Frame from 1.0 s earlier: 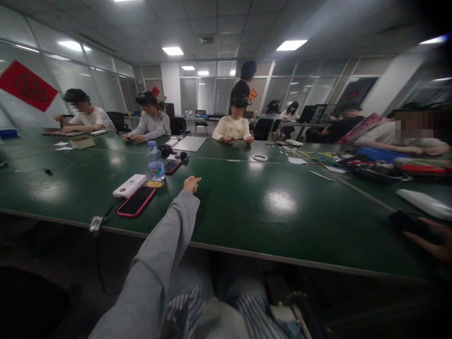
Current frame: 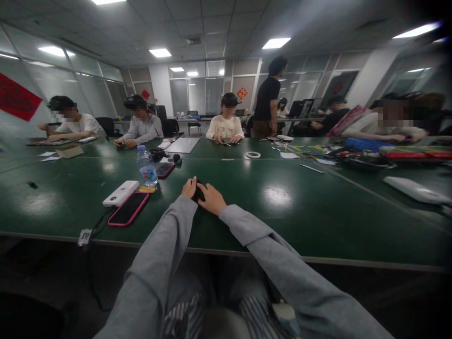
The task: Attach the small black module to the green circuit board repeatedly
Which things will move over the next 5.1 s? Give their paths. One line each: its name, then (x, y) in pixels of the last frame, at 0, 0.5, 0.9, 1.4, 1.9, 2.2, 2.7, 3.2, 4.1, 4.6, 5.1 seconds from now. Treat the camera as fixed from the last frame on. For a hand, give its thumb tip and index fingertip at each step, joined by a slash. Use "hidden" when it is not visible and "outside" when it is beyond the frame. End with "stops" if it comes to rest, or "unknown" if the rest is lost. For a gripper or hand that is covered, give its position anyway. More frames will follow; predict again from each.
black plastic case: (198, 192) (198, 190) (201, 185) (210, 178) (209, 179) (210, 179) (206, 180) (205, 178) (217, 191) stops
left hand: (197, 179)/(196, 183) (198, 178)/(195, 179) (201, 175)/(196, 172) (208, 183)/(204, 176) (208, 185)/(205, 178) (208, 184)/(205, 177) (206, 183)/(202, 176) (209, 185)/(201, 175) (211, 180)/(208, 176) stops
right hand: (199, 199)/(198, 185) (199, 200)/(203, 182) (203, 187)/(205, 183) (211, 183)/(213, 178) (210, 184)/(213, 179) (211, 184)/(213, 179) (208, 187)/(211, 179) (210, 182)/(212, 176) (218, 180)/(212, 182) (215, 181)/(208, 183) (214, 181)/(208, 183)

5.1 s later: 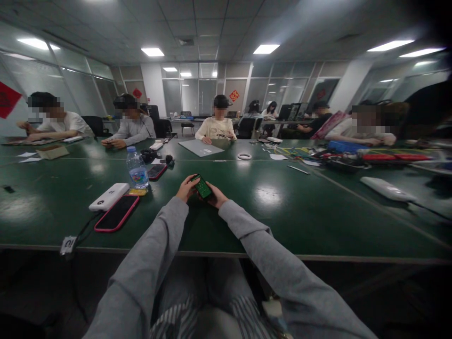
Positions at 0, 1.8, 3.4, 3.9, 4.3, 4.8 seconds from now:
green circuit board: (203, 188) (192, 190) (193, 185) (190, 185) (191, 191) (192, 191)
black plastic case: (207, 195) (198, 184) (210, 189) (210, 189) (210, 189) (204, 186)
left hand: (200, 180)/(198, 175) (183, 175)/(198, 179) unknown
right hand: (206, 183)/(200, 185) (197, 189)/(201, 178) (191, 192)/(193, 183) (192, 192)/(195, 183) (192, 197)/(195, 189) (202, 188)/(204, 181)

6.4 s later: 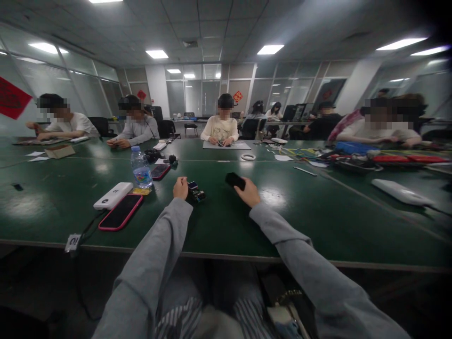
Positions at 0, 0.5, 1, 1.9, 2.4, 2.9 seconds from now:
green circuit board: (196, 191) (196, 191) (196, 191) (199, 188) (204, 183) (202, 184)
black plastic case: (235, 181) (259, 187) (379, 220) stops
left hand: (184, 178)/(187, 178) (182, 180)/(186, 178) (183, 181)/(187, 178) (191, 176)/(193, 177) (197, 179)/(198, 174) (195, 177)/(194, 177)

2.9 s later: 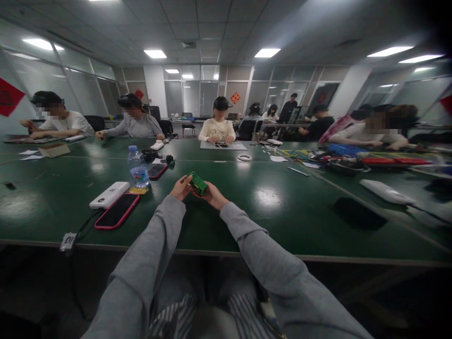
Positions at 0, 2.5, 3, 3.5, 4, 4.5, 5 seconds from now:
green circuit board: (198, 184) hidden hidden (296, 188) (196, 189) stops
black plastic case: (359, 214) (359, 214) (359, 214) (287, 196) (195, 194) stops

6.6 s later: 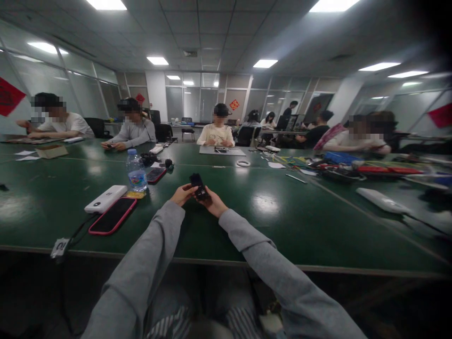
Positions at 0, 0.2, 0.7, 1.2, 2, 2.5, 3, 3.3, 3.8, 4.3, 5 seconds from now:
green circuit board: (201, 192) (198, 192) (199, 195) (199, 195) hidden hidden (187, 188) (187, 190) (185, 190) stops
black plastic case: (198, 184) (197, 184) (198, 187) (198, 186) (195, 191) (193, 188) (196, 182) (207, 183) (205, 190) stops
left hand: (197, 188)/(198, 184) (197, 188)/(197, 185) (199, 192)/(196, 184) (198, 192)/(196, 184) (188, 179)/(202, 185) unknown
right hand: (205, 185)/(201, 188) (202, 187)/(200, 189) (201, 191)/(202, 186) (201, 190)/(201, 187) (199, 186)/(199, 189) (191, 193)/(197, 183) (200, 185)/(203, 177) (209, 184)/(214, 177) (204, 194)/(209, 185) stops

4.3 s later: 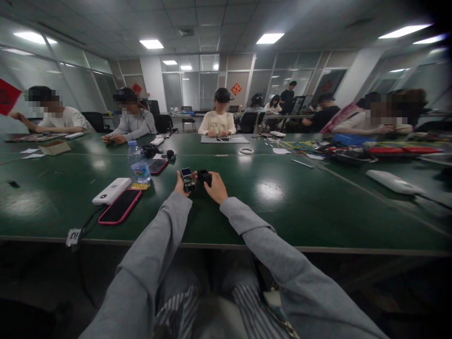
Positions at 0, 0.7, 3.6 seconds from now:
black plastic case: (204, 177) (207, 180) (385, 206)
right hand: (206, 183)/(209, 173) (207, 180)/(210, 176) (193, 187)/(193, 172)

